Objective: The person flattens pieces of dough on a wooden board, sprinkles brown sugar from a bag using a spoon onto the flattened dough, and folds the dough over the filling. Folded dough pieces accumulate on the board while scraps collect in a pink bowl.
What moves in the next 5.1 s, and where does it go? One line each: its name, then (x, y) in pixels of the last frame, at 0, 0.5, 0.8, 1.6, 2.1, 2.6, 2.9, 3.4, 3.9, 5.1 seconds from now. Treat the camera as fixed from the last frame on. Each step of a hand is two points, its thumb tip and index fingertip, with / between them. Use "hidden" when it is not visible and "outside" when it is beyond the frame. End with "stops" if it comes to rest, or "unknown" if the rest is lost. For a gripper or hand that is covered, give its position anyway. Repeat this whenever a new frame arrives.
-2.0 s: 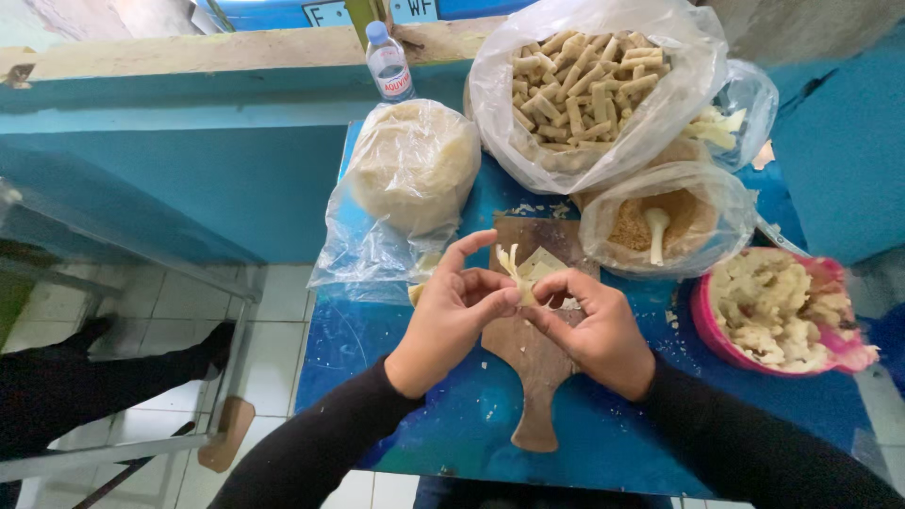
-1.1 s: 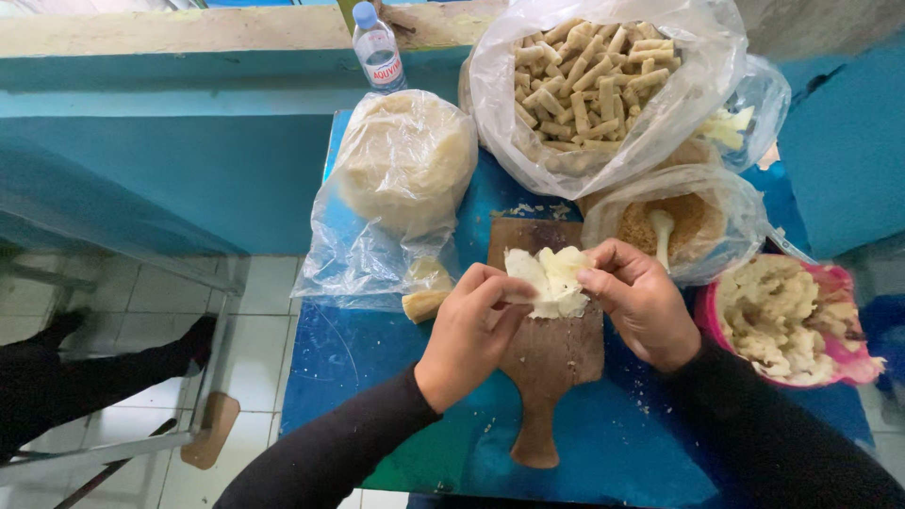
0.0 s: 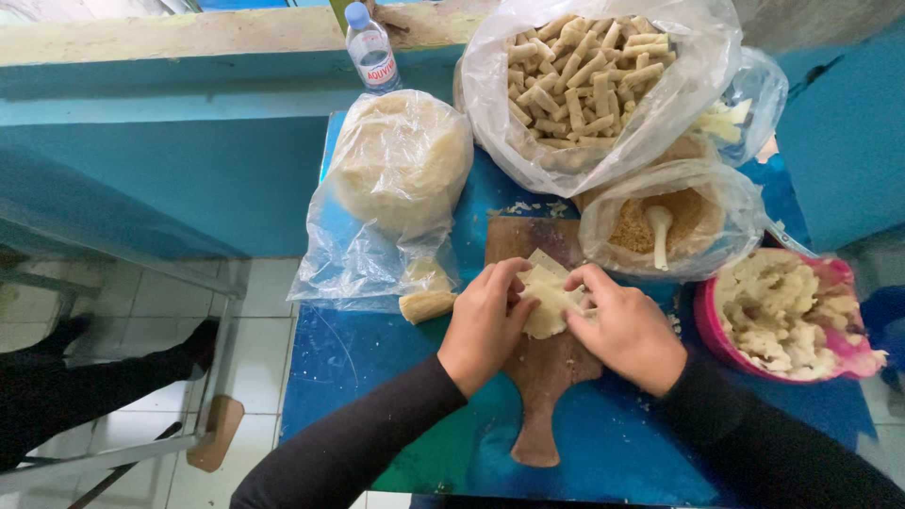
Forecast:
thin pale dough piece: hidden (578, 311) (571, 343) (591, 361) (569, 336) (575, 341) (564, 327) (558, 323) (545, 313) (549, 297)
left hand: (533, 302)/(528, 264) (557, 324)/(545, 297) (545, 311)/(546, 301) (571, 377)/(563, 369) (546, 332)/(539, 336) (544, 336)/(539, 344) (532, 327)/(525, 331) (541, 330)/(530, 329) (524, 318)/(515, 318) (559, 348)/(563, 333)
right hand: (568, 313)/(573, 286) (589, 297)/(572, 261) (578, 292)/(566, 256) (606, 369)/(599, 354) (609, 342)/(611, 322) (610, 335)/(606, 331) (653, 322)/(664, 303) (576, 325)/(578, 316) (556, 312)/(576, 290) (581, 337)/(572, 272)

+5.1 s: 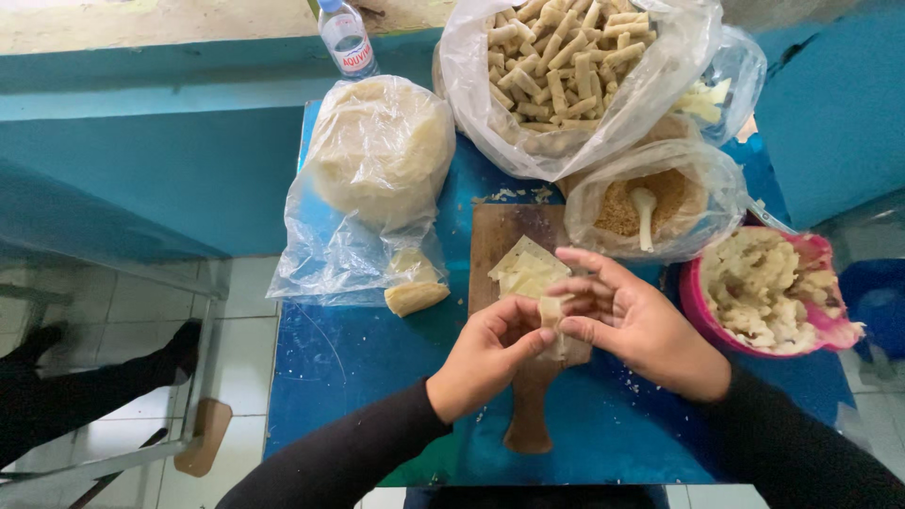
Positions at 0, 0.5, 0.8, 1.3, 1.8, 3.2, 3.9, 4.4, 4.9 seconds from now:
small torn dough piece: (556, 328) (559, 329) (554, 335) (540, 333) (542, 326) (525, 306) (537, 298) stops
left hand: (549, 335)/(552, 320) (548, 353)/(537, 338) (550, 362)/(550, 332) (537, 340)/(528, 329) (527, 330)/(522, 319) (519, 365)/(527, 354) (512, 334)/(532, 309) (531, 332)/(533, 321) (527, 339)/(523, 326)
right hand: (570, 322)/(559, 257) (567, 342)/(558, 330) (570, 336)/(575, 328) (568, 323)/(567, 325) (565, 325)/(568, 320) (542, 319)/(541, 304) (711, 355)/(729, 323) (709, 347)/(728, 316) (573, 302)/(531, 269)

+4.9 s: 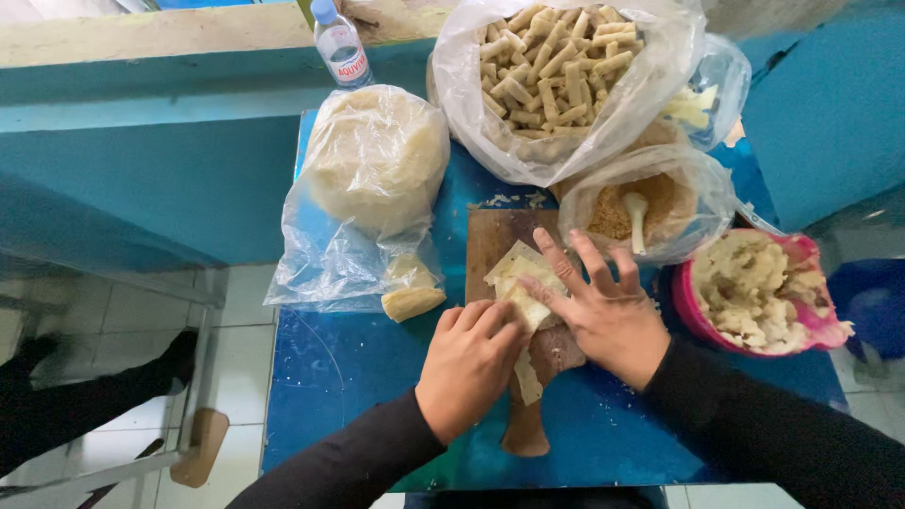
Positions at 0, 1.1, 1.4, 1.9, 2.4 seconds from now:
white plastic spoon: (636, 218) (636, 218) (636, 218) (636, 218) (655, 201)
left hand: (522, 342)/(518, 329) (516, 341)/(514, 328) (514, 341)/(512, 328) (510, 332)/(509, 321) (503, 324)/(477, 318)
right hand: (567, 305)/(525, 273) (564, 255)/(519, 226) (573, 288)/(521, 270) (635, 280)/(603, 243) (648, 203)/(650, 188)

